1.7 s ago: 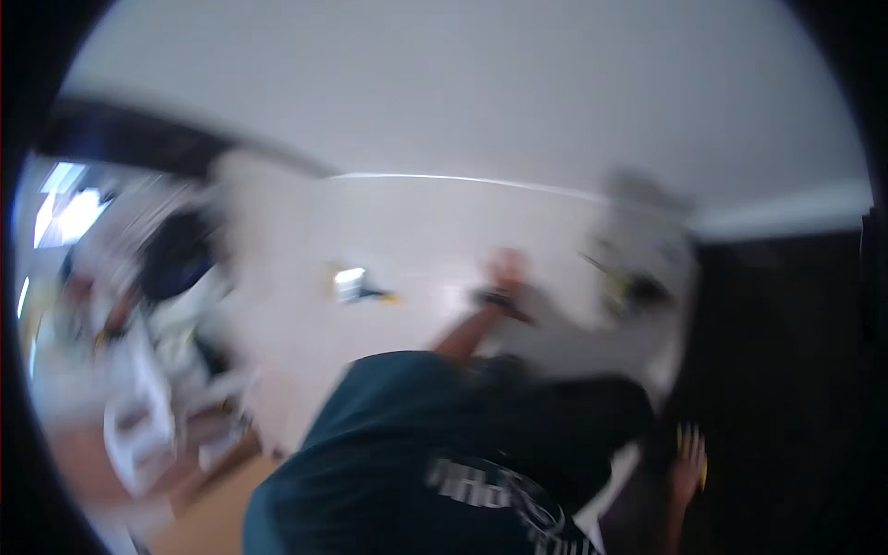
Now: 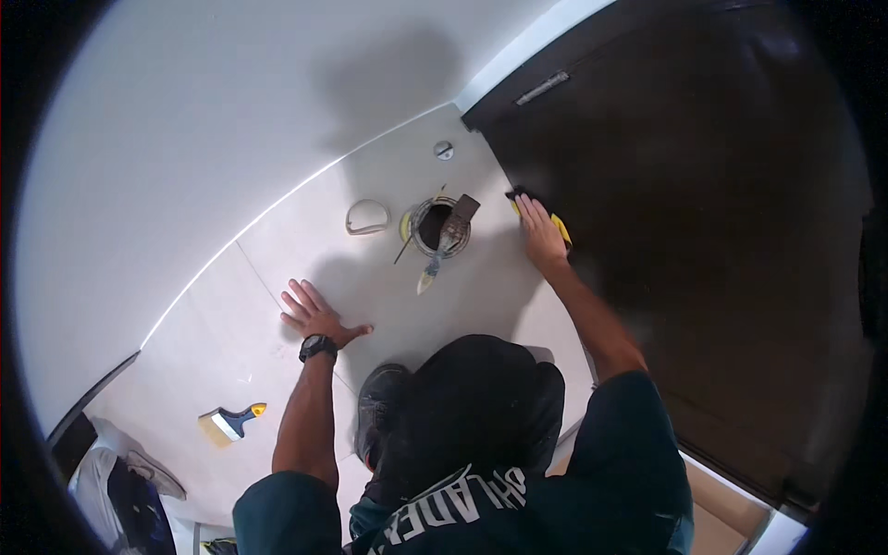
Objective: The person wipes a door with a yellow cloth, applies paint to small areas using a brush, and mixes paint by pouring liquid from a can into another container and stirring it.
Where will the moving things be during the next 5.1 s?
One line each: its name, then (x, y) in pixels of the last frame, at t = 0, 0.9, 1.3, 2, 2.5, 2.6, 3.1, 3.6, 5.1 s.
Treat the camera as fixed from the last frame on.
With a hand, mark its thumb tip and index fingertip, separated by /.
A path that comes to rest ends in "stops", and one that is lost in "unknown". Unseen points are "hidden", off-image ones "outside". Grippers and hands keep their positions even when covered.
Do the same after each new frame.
yellow and black cloth: (537, 215) (620, 80) (557, 123) (507, 130) hidden outside (491, 132) (614, 11) (543, 411)
right hand: (531, 234)/(527, 209) (633, 118)/(627, 77) (561, 141)/(554, 111) (489, 140)/(484, 119) unknown

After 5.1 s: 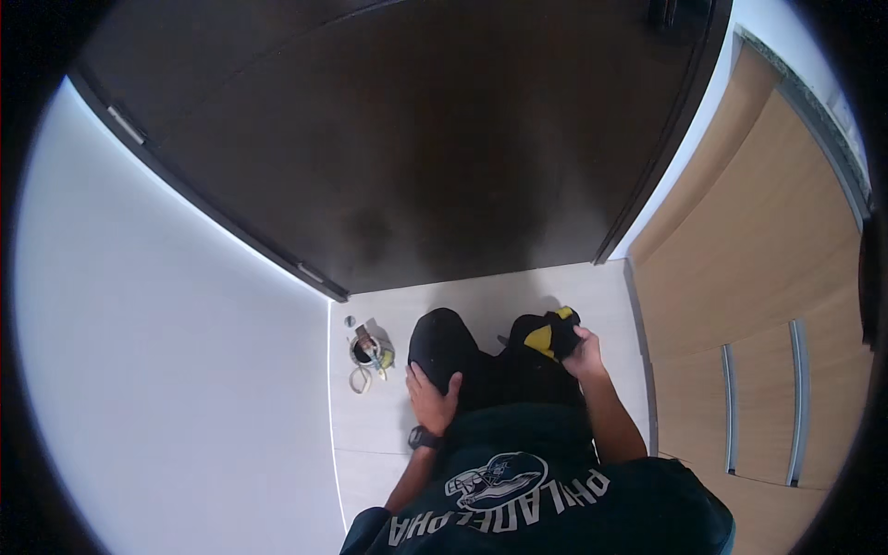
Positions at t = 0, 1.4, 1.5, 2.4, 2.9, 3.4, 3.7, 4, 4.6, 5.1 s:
yellow and black cloth: (545, 334) (300, 117) (257, 75) (341, 189) (495, 63) hidden outside hidden (659, 90) (703, 51)
left hand: (450, 377)/(413, 364) (449, 390)/(408, 380) (451, 391)/(408, 378) (448, 392)/(405, 382) (438, 373)/(401, 361) (447, 365)/(410, 353) (445, 363)/(412, 350) (447, 364)/(416, 344) (448, 359)/(424, 340) (453, 363)/(422, 339)
right hand: (576, 326)/(559, 319) (331, 148)/(297, 145) (288, 116)/(252, 106) (366, 207)/(333, 201) (499, 109)/(471, 67) unknown

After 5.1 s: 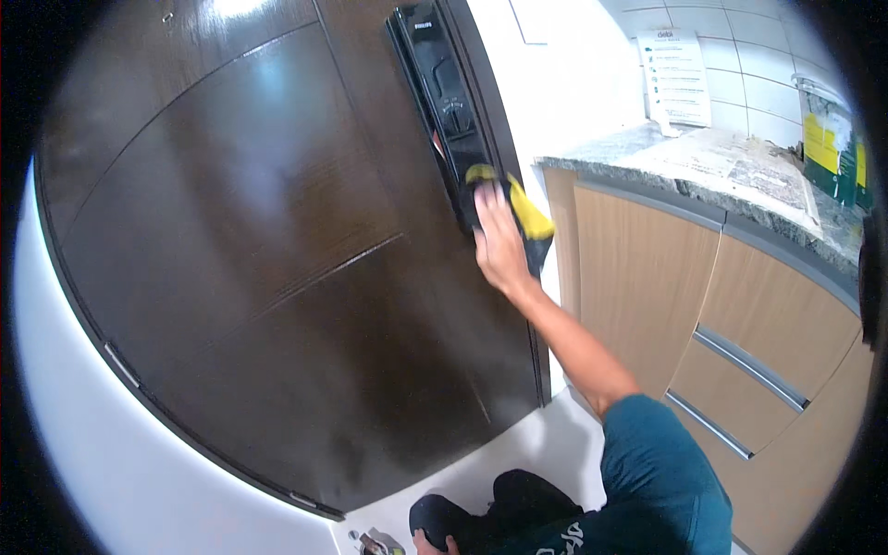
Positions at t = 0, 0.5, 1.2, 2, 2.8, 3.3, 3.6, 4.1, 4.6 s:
yellow and black cloth: (509, 211) (475, 89) (472, 178) (448, 52) (484, 113) (483, 128) (486, 138) (469, 82) (455, 49)
right hand: (480, 220)/(479, 182) (483, 113)/(465, 88) (452, 192)/(452, 146) (436, 73)/(413, 64) (438, 77)/(425, 75) (441, 79)/(429, 77) (436, 89)/(432, 85) (427, 43)/(418, 42) (444, 41)/(422, 23)

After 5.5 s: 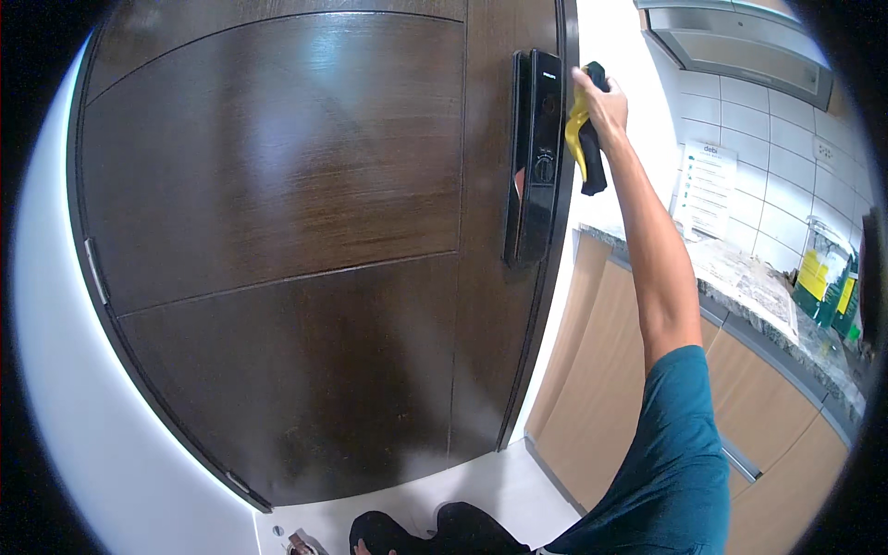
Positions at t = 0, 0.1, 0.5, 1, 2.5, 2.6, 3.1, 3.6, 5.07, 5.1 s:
yellow and black cloth: (587, 133) (582, 135) (576, 126) (575, 157) (564, 248) (549, 292) (534, 246) (544, 223) (520, 224) (521, 220)
right hand: (579, 76)/(584, 83) (566, 80)/(573, 79) (561, 75)/(559, 58) (569, 111)/(565, 93) (531, 182)/(531, 180) (524, 234)/(525, 226) (505, 259)/(528, 233) (521, 246)/(537, 216) (520, 257)/(513, 225) (519, 258)/(512, 226)

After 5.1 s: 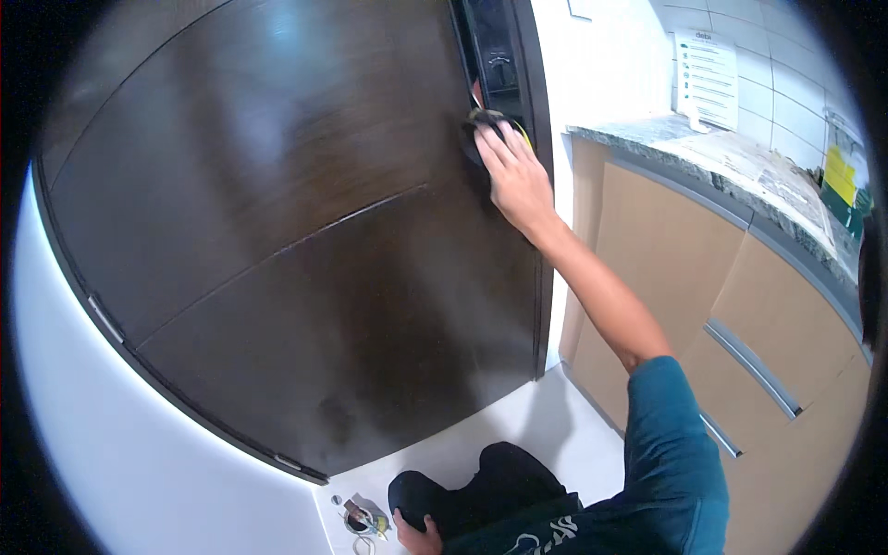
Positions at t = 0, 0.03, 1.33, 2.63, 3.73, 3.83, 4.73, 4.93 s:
yellow and black cloth: (494, 139) (494, 135) (505, 139) (537, 151) (541, 161) (540, 163) (530, 155) (525, 150)
right hand: (503, 175)/(485, 142) (503, 176)/(485, 143) (504, 76)/(512, 63) (508, 84)/(513, 68) (509, 86)/(519, 75) (509, 85)/(520, 75) (531, 87)/(537, 81) (508, 72)/(520, 59)

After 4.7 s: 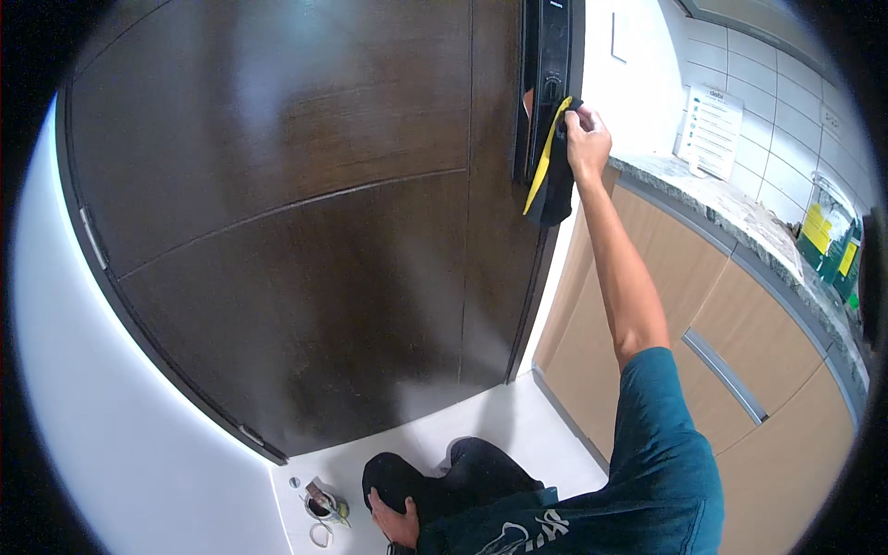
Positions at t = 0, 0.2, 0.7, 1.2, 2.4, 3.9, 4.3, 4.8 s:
yellow and black cloth: (554, 166) (552, 160) (561, 86) (573, 53) (577, 147) (570, 17) (567, 185) (547, 90)
right hand: (569, 109)/(573, 104) (554, 91)/(566, 82) (543, 85)/(535, 62) (560, 50)/(533, 31) (552, 142)/(558, 122) (547, 5)/outside (548, 177)/(541, 150) (554, 82)/(548, 73)

